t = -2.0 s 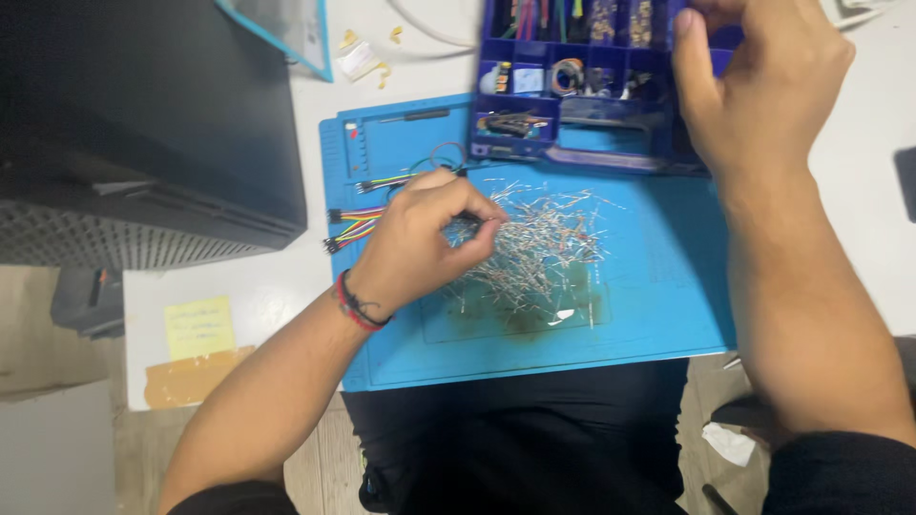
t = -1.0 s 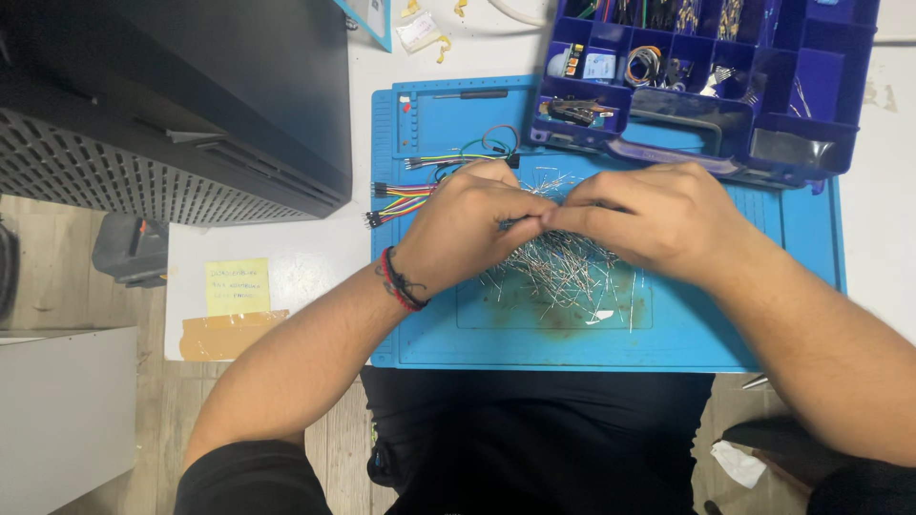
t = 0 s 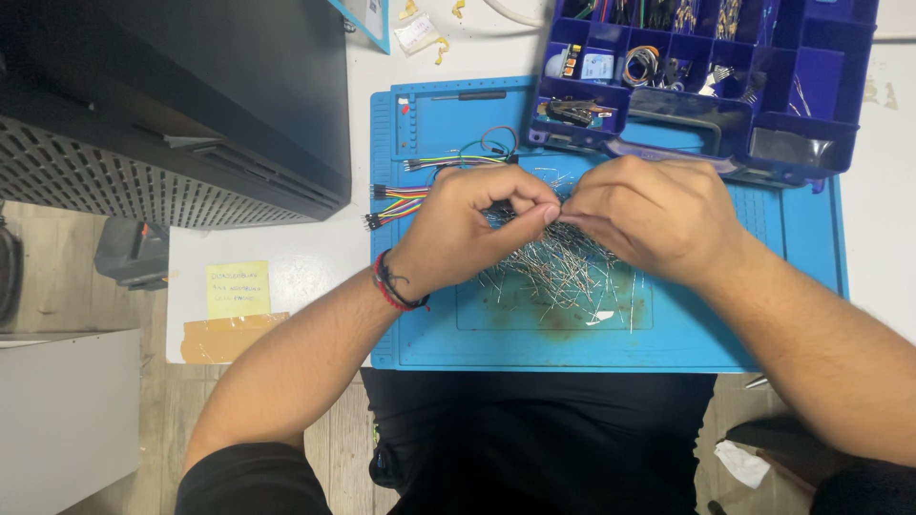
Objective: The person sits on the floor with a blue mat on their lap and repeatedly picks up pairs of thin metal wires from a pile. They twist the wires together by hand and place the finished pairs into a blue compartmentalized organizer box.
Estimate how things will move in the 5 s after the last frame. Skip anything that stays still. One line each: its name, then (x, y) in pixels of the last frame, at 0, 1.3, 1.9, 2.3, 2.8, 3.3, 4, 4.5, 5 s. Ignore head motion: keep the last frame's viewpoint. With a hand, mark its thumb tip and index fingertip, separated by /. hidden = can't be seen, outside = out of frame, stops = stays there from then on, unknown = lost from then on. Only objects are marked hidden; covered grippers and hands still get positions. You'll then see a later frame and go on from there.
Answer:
right hand: (564, 202)/(570, 207) (573, 207)/(585, 213) (579, 214)/(596, 220) (573, 214)/(586, 222) (565, 217)/(582, 223) (574, 210)/(584, 194) (570, 209)/(571, 208) (571, 206)/(569, 210) (591, 199)/(588, 204)

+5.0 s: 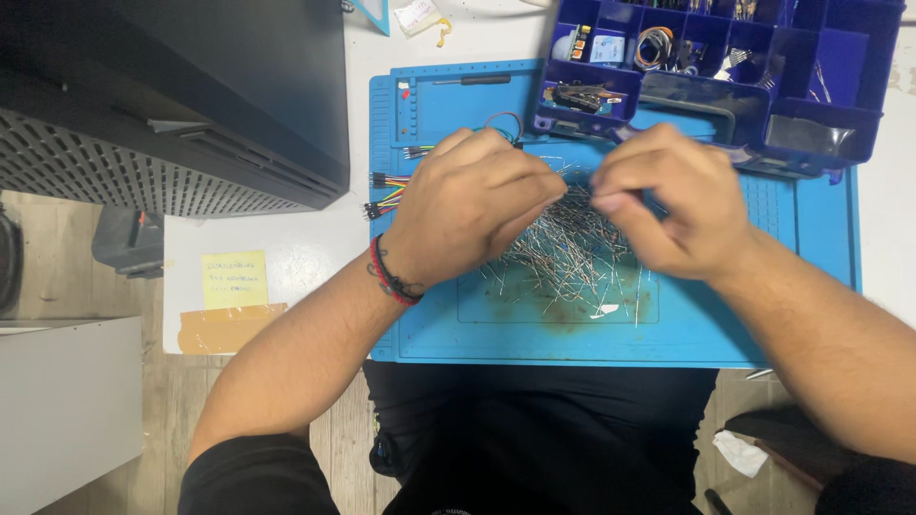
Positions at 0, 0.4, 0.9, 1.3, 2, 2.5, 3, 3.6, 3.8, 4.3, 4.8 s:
left hand: (555, 192)/(561, 191) (559, 200)/(565, 195) (562, 199)/(565, 169) (543, 182)/(563, 170) (479, 138)/(503, 94) (502, 330)/(477, 301) (518, 323)/(538, 267) (558, 307)/(557, 236) (530, 262)/(528, 204) (457, 169)/(468, 163) (444, 169)/(470, 180)
right hand: (598, 189)/(595, 195) (578, 195)/(582, 170) (753, 56)/(766, 61) outside/(891, 1) (633, 297)/(659, 221) (579, 308)/(625, 219) (550, 285)/(559, 225) (571, 272)/(591, 210) (576, 268)/(579, 204) (533, 249)/(530, 196) (487, 291)/(467, 211)

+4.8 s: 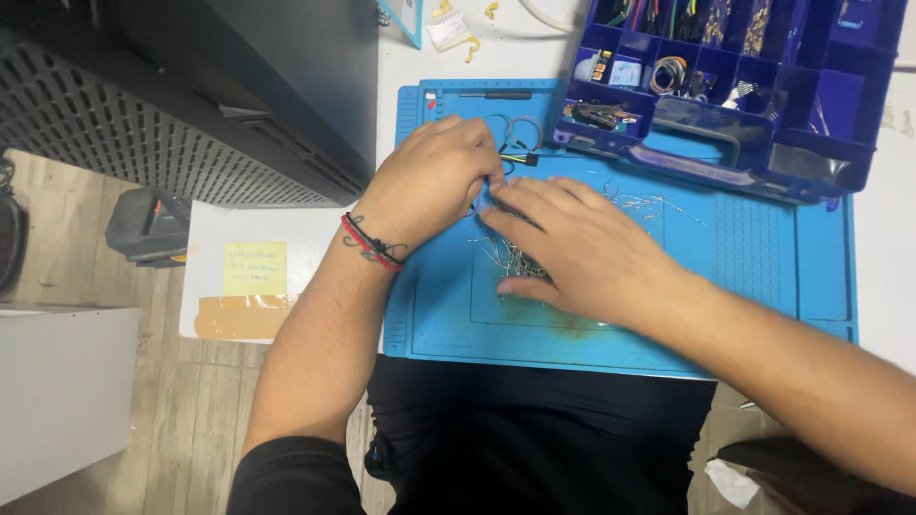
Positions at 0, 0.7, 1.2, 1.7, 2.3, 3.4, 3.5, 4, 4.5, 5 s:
thin metal wire (resistor): hidden hidden hidden (542, 218) (551, 215) (590, 204) (589, 205) (589, 206) (590, 209) (595, 213)
left hand: (467, 177)/(490, 189) (489, 236)/(492, 210) (515, 209)/(504, 226) (530, 215)/(524, 220) (531, 225)/(536, 216) (584, 205)/(593, 199) (580, 204)/(594, 200) (579, 203)/(594, 197) (578, 209)/(591, 200) (578, 210)/(583, 208)
right hand: (502, 294)/(487, 217) (545, 254)/(548, 214) (570, 220)/(557, 187) (552, 229)/(551, 223) (557, 214)/(554, 214) (588, 207)/(597, 200) (588, 206)/(595, 202) (590, 206)/(594, 203) (590, 209)/(594, 206) (590, 217)/(605, 208)

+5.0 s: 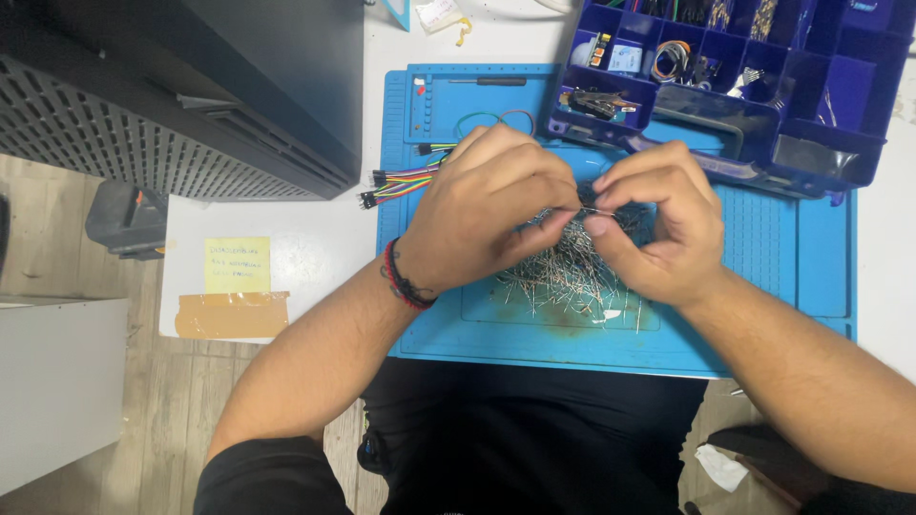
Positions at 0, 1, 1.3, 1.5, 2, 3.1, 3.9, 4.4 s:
thin metal wire (resistor): (590, 210) (590, 218) (590, 209) (596, 203) (587, 208) (586, 200) (590, 200) (587, 187)
left hand: (572, 206)/(577, 206) (581, 209)/(572, 208) (579, 206)/(584, 199) (587, 211)/(582, 200) (581, 210)/(577, 211) (582, 202)/(576, 204) (578, 194)/(578, 189) (581, 192)/(575, 186)
right hand: (584, 213)/(600, 204) (581, 215)/(590, 214) (598, 205)/(603, 208) (607, 204)/(613, 200) (587, 209)/(600, 205) (586, 211)/(606, 188) (588, 209)/(599, 197) (594, 185)/(602, 184)

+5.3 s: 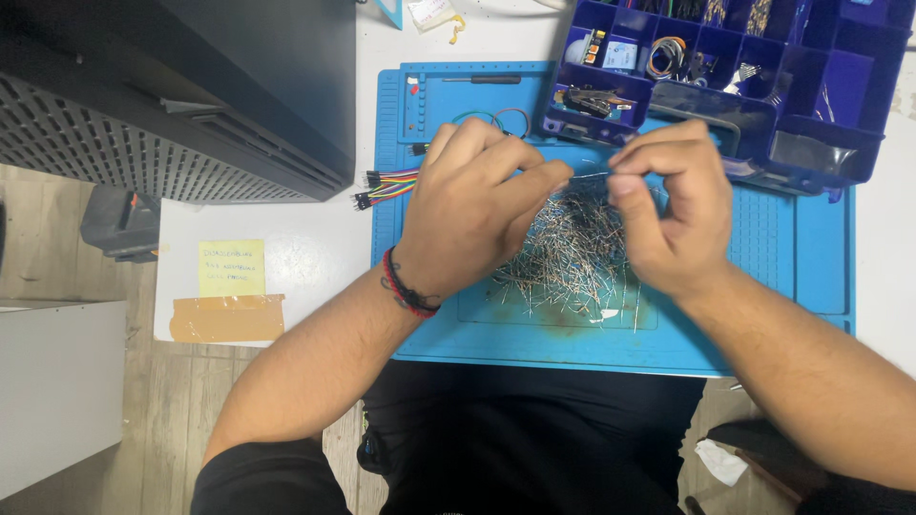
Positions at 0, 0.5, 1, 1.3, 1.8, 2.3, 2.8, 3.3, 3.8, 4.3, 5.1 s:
thin metal wire (resistor): (590, 175) (580, 190) (579, 196) (581, 198) (582, 193) (589, 191) (579, 194) (578, 192) (673, 126) hidden hidden
left hand: (552, 172)/(562, 177) (569, 187)/(571, 193) (572, 197)/(570, 205) (572, 199)/(573, 206) (576, 200)/(574, 201) (577, 209)/(574, 204) (576, 210)/(578, 202) (578, 213)/(579, 208) (563, 186)/(573, 172) (538, 163)/(546, 151) (446, 119)/(473, 144)
right hand: (625, 171)/(624, 173) (593, 187)/(591, 183) (590, 195)/(588, 193) (592, 193)/(589, 197) (598, 185)/(595, 183) (601, 199)/(616, 152) (552, 228)/(584, 163) (553, 230)/(590, 160) (629, 161)/(708, 64) (727, 19)/outside (658, 246)/(639, 225)

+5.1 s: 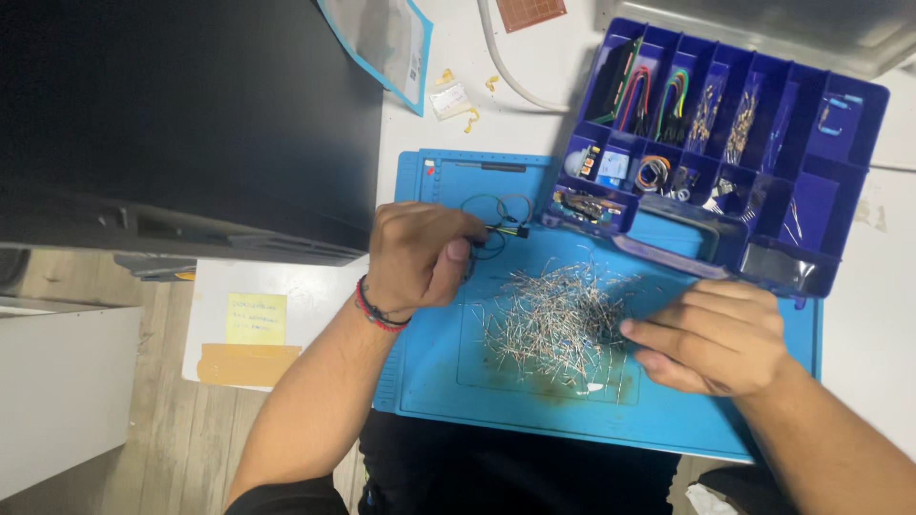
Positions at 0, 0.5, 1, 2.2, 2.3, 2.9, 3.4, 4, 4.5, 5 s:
left hand: (458, 237)/(481, 242) (438, 345)/(450, 286) (335, 470)/(324, 450) (568, 323)/(547, 298) (558, 321)/(541, 301) (565, 328)/(566, 297) (562, 307)/(551, 300) (575, 307)/(571, 298) (586, 297)/(593, 292) (589, 300)/(596, 287)
right hand: (637, 355)/(624, 328) (728, 361)/(711, 310) outside (566, 338)/(571, 271) (566, 338)/(572, 262) (622, 277)/(600, 250) (621, 277)/(604, 264) (593, 296)/(587, 293) (593, 287)/(594, 283) (595, 286)/(600, 284)

